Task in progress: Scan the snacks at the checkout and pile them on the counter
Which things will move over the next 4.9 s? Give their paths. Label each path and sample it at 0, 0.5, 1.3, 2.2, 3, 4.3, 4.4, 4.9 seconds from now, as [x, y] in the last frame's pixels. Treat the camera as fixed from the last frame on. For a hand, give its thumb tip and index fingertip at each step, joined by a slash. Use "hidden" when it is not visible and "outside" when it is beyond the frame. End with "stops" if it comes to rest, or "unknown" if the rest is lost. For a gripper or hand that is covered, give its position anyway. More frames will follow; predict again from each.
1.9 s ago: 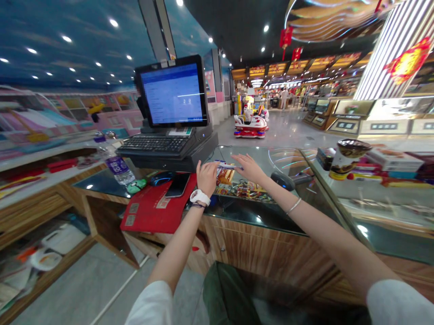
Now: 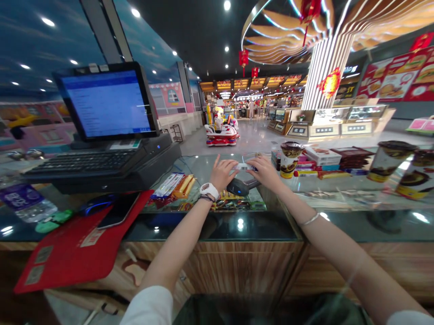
white and blue snack packet: [242, 166] [242, 165] [238, 161] [232, 162] stops
black handheld barcode scanner: [239, 187] [239, 187] [239, 187] [242, 179] [249, 172] [258, 178] [256, 174] [252, 168]
left hand: [238, 170]/[239, 165] [236, 168]/[237, 164] [229, 165]/[230, 162] [225, 167]/[226, 163] stops
right hand: [246, 171]/[244, 165] [250, 169]/[246, 162] [256, 167]/[251, 156] [249, 189]/[242, 179] [252, 182]/[247, 175] [264, 183]/[260, 177] [261, 182]/[254, 173] [252, 177]/[249, 170]

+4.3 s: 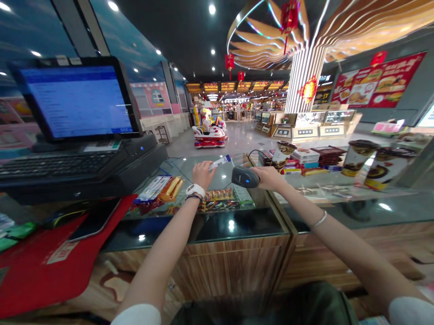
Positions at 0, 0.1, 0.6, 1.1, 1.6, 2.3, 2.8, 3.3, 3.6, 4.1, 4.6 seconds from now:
white and blue snack packet: [220, 162] [220, 162] [218, 164] [216, 161] [212, 158] [212, 158] [216, 157] [212, 156] [218, 158] [244, 166] [289, 178]
black handheld barcode scanner: [246, 177] [244, 173] [239, 167] [240, 168] [238, 168] [234, 173] [228, 187] [214, 187] [215, 186] [208, 181] [208, 181]
left hand: [214, 168]/[214, 164] [214, 168]/[214, 164] [214, 169]/[214, 165] [211, 168]/[211, 164] [208, 165]/[206, 161] [208, 165]/[207, 161] [210, 164]/[210, 159] [207, 163]/[207, 159] [211, 165]/[212, 161] [239, 170]/[240, 165] [284, 183]/[286, 178]
right hand: [253, 182]/[248, 176] [249, 181]/[242, 172] [240, 177]/[237, 170] [242, 178]/[238, 169] [241, 178]/[237, 169] [239, 185]/[232, 173] [242, 188]/[225, 182] [225, 186]/[211, 182] [230, 185]/[214, 176] [256, 174]/[250, 167] [300, 180]/[294, 177]

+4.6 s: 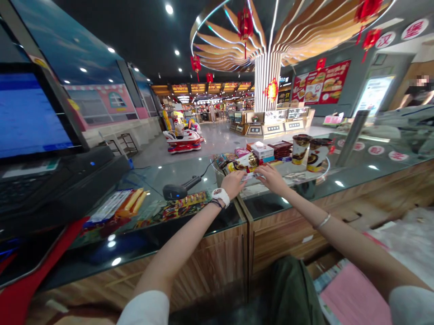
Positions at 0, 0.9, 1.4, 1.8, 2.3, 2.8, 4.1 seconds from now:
white and blue snack packet: [250, 176] [260, 175] [269, 174] [278, 171] [277, 174] [247, 180] [247, 180]
left hand: [245, 181]/[247, 176] [256, 179]/[256, 176] [264, 181]/[264, 179] [272, 178]/[272, 174] [272, 179]/[273, 174] [240, 167]/[240, 155] unknown
right hand: [258, 176]/[253, 175] [268, 177]/[263, 173] [277, 174]/[272, 171] [282, 174]/[278, 169] [284, 173]/[280, 169] [265, 167]/[266, 157] [242, 167]/[247, 151]

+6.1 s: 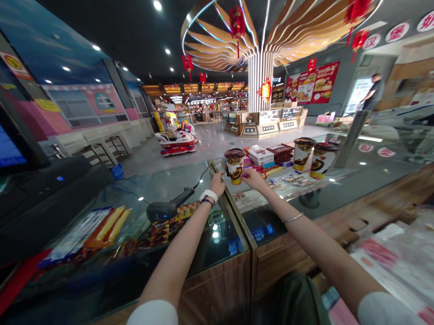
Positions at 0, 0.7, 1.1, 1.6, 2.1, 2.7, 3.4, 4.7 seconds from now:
white and blue snack packet: [245, 190] [245, 190] [245, 190] [245, 190] [245, 190] [269, 188] [260, 186] [256, 190]
left hand: [221, 184]/[225, 173] [231, 189]/[235, 177] [254, 189]/[255, 181] [254, 188]/[253, 180] [254, 187]/[253, 180] [256, 185]/[258, 176] [253, 192]/[253, 186] [248, 193]/[248, 182]
right hand: [242, 178]/[239, 178] [245, 183]/[239, 173] [262, 186]/[258, 177] [266, 183]/[265, 172] [276, 183]/[275, 173] [275, 196]/[272, 187] [266, 190]/[265, 181] [260, 192]/[257, 178]

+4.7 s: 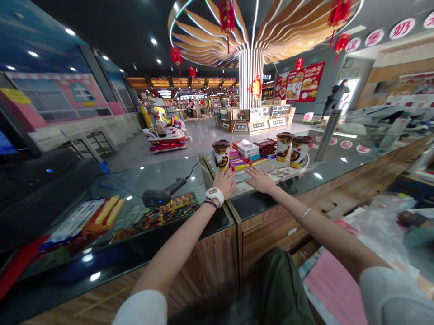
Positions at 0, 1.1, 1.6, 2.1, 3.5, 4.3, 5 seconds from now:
orange snack packet: [94, 218] [94, 218] [94, 218] [99, 227] [154, 190] [175, 177] [180, 175]
left hand: [235, 181]/[236, 172] [110, 228]/[108, 213] [107, 227]/[104, 221] [114, 226]/[109, 223] [155, 198]/[161, 189] [174, 181]/[177, 173] [175, 182]/[180, 174]
right hand: [246, 180]/[243, 169] [130, 226]/[113, 211] [122, 218]/[104, 212] [123, 219]/[109, 217] [170, 190]/[160, 184] [184, 179]/[178, 170] [185, 177]/[183, 164]

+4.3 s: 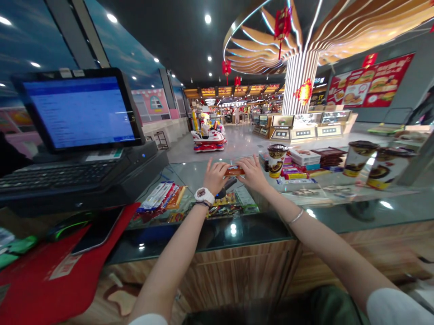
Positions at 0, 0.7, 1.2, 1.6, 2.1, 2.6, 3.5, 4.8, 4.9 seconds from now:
black handheld barcode scanner: [227, 184] [227, 184] [227, 184] [227, 184] [227, 184] [227, 184] [241, 163] [234, 171] [233, 171]
orange snack packet: [233, 171] [239, 170] [239, 171] [238, 171] [236, 170] [222, 166] [213, 166] [212, 171] [212, 170]
left hand: [229, 175]/[232, 168] [230, 176]/[235, 169] [229, 176]/[237, 168] [229, 176]/[236, 167] [228, 176]/[231, 168] [217, 173]/[220, 164] [209, 174]/[211, 165] [208, 178]/[210, 170] [208, 178]/[210, 170]
right hand: [238, 175]/[233, 165] [240, 172]/[239, 160] [245, 164]/[246, 166] [245, 163]/[247, 165] [242, 166]/[244, 168] [238, 184]/[232, 174] [242, 174]/[237, 165] [239, 181]/[237, 176] [238, 182]/[235, 176]

